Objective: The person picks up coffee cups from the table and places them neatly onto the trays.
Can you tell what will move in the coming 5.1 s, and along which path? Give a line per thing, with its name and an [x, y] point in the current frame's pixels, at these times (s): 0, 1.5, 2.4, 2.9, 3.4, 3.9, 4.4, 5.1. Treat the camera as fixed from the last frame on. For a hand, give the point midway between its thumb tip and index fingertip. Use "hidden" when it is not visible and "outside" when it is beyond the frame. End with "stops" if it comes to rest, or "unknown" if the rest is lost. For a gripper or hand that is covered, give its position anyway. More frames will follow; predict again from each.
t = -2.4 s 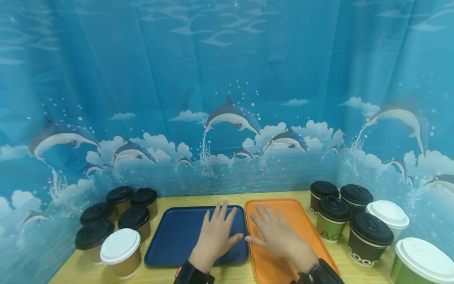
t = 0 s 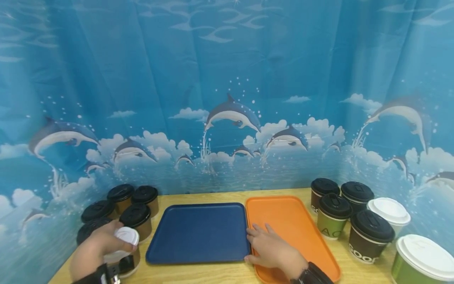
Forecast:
brown paper cup with white lid: hidden [148, 236] [158, 233] [190, 218] [219, 211] [232, 198] [235, 198] [236, 198]

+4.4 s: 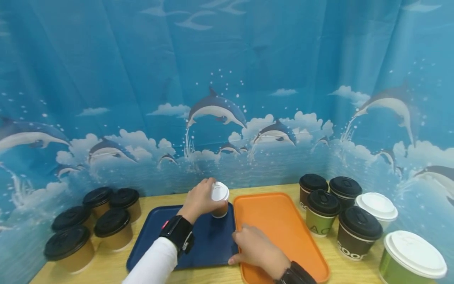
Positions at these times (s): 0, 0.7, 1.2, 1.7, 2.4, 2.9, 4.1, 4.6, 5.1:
left hand: [221, 192] [223, 191] [224, 192] [224, 193] [224, 193] [224, 193] [207, 197] [152, 202] [110, 208]

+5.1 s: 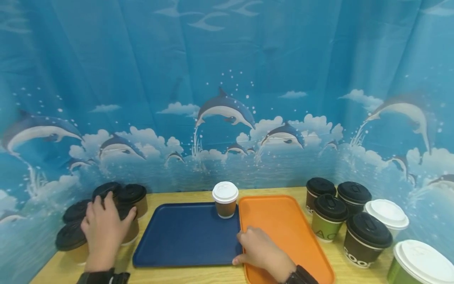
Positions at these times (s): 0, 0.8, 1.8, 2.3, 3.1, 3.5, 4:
brown paper cup with black lid: [128, 225] [127, 225] [125, 224] [127, 225] [140, 215] [160, 210] [180, 202]
left hand: [119, 203] [125, 215] [123, 216] [126, 215] [142, 205] [163, 199] [182, 192]

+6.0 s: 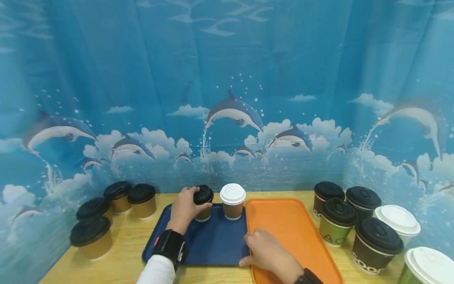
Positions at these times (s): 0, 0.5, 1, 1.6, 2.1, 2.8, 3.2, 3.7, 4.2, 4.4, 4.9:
brown paper cup with black lid: [143, 201] [143, 201] [143, 201] [143, 201] [143, 201] [143, 202] [144, 202] [146, 200] [156, 193] [162, 193] [168, 202]
left hand: [204, 197] [204, 198] [204, 196] [200, 192] [177, 185] [142, 190] [141, 193] [143, 191] [155, 185] [160, 185] [167, 194]

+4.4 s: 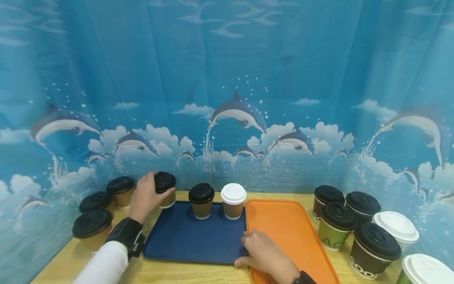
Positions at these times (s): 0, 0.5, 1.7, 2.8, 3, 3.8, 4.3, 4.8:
brown paper cup with black lid: [165, 189] [171, 199] stops
left hand: [163, 182] [169, 191] [170, 192] [172, 192] [171, 193] [157, 192] [107, 196] [94, 212]

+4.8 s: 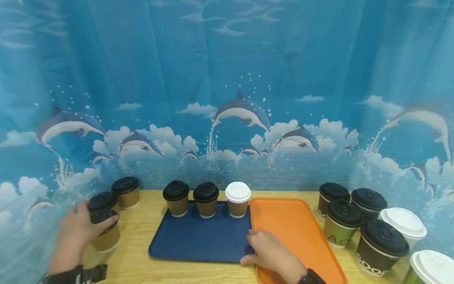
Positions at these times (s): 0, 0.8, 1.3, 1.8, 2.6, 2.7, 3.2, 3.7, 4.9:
brown paper cup with black lid: [104, 231] [105, 230] [107, 230] [152, 210] [233, 219] [234, 219] [237, 225] [237, 227] [235, 229]
left hand: [100, 212] [100, 220] [103, 219] [151, 199] [234, 210] [235, 210] [237, 214] [238, 219] [225, 213]

